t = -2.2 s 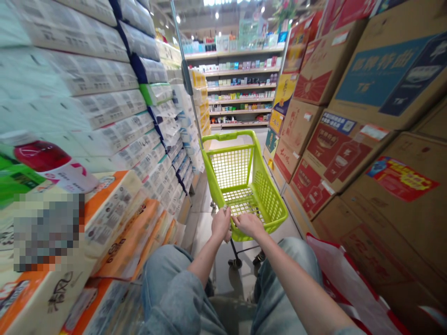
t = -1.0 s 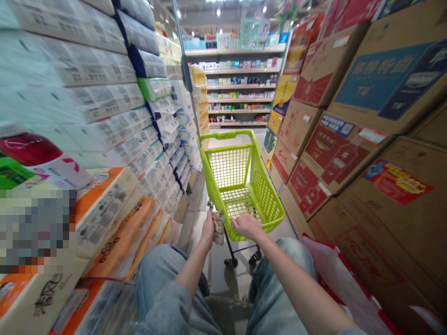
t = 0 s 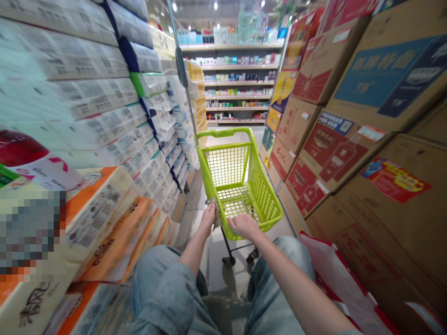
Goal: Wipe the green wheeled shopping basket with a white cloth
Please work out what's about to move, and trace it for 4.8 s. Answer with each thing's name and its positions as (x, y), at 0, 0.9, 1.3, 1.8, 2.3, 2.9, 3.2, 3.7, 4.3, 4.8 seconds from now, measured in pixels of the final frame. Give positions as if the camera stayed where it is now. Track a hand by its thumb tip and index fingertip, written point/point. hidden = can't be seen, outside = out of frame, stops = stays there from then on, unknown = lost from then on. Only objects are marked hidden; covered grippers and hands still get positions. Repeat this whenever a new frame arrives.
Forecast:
white cloth: (215, 213) (218, 212) (219, 213) (224, 219) (220, 213) (224, 209) (225, 212) (220, 201) (226, 211) (218, 196)
left hand: (216, 202)/(220, 205) (221, 205)/(221, 204) (223, 205)/(223, 207) (227, 207)/(226, 210) (218, 205)/(221, 209) (225, 209)/(227, 214) (227, 205)/(227, 210) (220, 197)/(223, 200) (229, 216)/(230, 219) (219, 198)/(221, 199)
right hand: (228, 218)/(235, 226) (233, 220)/(239, 228) (234, 220)/(241, 229) (230, 205)/(230, 211) (230, 206)/(229, 209) (230, 207)/(229, 210) (231, 206)/(229, 210) stops

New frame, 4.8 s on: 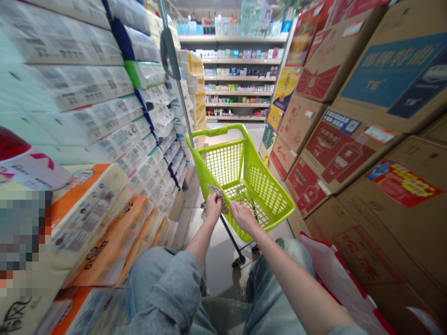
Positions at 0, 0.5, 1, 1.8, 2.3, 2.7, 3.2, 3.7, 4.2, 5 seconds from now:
white cloth: (218, 195) (226, 206) (230, 207) (224, 219) (225, 210) (224, 213) (233, 198) (219, 191) (210, 185) (192, 177)
left hand: (219, 198)/(221, 199) (227, 210)/(229, 212) (230, 208)/(231, 211) (223, 215)/(224, 215) (224, 205)/(225, 206) (223, 207)/(224, 208) (233, 210)/(237, 202) (214, 195)/(220, 187) (212, 191)/(218, 185) (199, 181)/(204, 179)
right hand: (231, 204)/(228, 208) (233, 203)/(230, 206) (237, 202)/(235, 207) (240, 205)/(239, 210) (244, 213)/(242, 217) (243, 213)/(242, 219) (242, 214)/(241, 217) (244, 215)/(243, 220) (245, 214)/(244, 219) (248, 215)/(245, 218)

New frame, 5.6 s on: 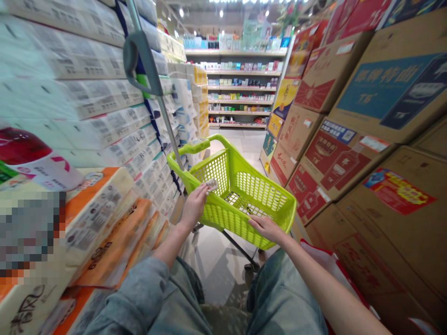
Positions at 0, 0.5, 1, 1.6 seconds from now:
white cloth: (210, 186) (187, 183) (219, 202) (239, 220)
left hand: (205, 196)/(210, 187) (193, 183)/(195, 183) (227, 206)/(230, 207) (240, 223)/(245, 217)

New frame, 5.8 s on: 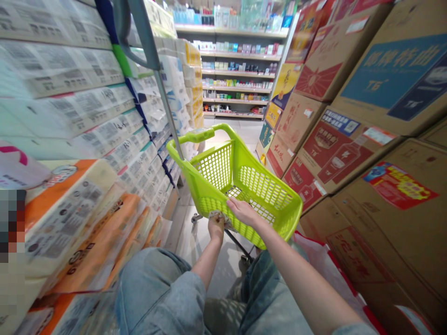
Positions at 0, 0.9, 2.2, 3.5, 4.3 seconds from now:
white cloth: (221, 220) (219, 187) (194, 170) (202, 178) (217, 187)
left hand: (224, 215)/(225, 218) (223, 199)/(227, 197) (199, 175)/(201, 173) (201, 184)/(205, 179) (215, 197)/(219, 190)
right hand: (228, 201)/(226, 206) (230, 199)/(225, 203) (230, 203)/(226, 205) (239, 198)/(241, 204) (229, 189)/(233, 202)

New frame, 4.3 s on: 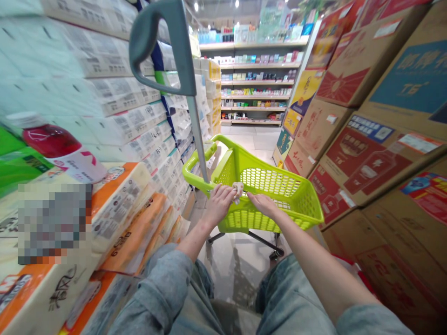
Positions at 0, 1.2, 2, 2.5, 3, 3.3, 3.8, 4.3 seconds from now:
white cloth: (236, 191) (203, 201) (220, 222) (192, 172) hidden hidden hidden hidden
left hand: (234, 199)/(238, 194) (199, 200)/(202, 201) (215, 211)/(217, 214) (208, 186)/(203, 181) (214, 184)/(206, 178) (216, 183)/(206, 181) (219, 183)/(207, 184) (237, 188)/(222, 187)
right hand: (246, 193)/(250, 206) (250, 197)/(253, 210) (251, 199)/(254, 211) (251, 200)/(254, 211) (251, 199)/(254, 210) (251, 197)/(254, 209) (252, 192)/(256, 202) (256, 188)/(254, 193)

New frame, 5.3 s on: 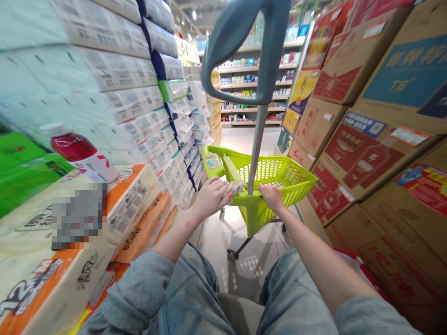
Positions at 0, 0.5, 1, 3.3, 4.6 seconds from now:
white cloth: (235, 188) (237, 191) (252, 189) (251, 179) (240, 173)
left hand: (232, 193)/(230, 194) (240, 185)/(230, 192) (251, 184)/(243, 195) (253, 180)/(256, 180) (240, 167)/(236, 177)
right hand: (260, 184)/(258, 194) (262, 184)/(260, 194) (273, 182)/(263, 189) (308, 176)/(291, 191) (320, 177)/(302, 181)

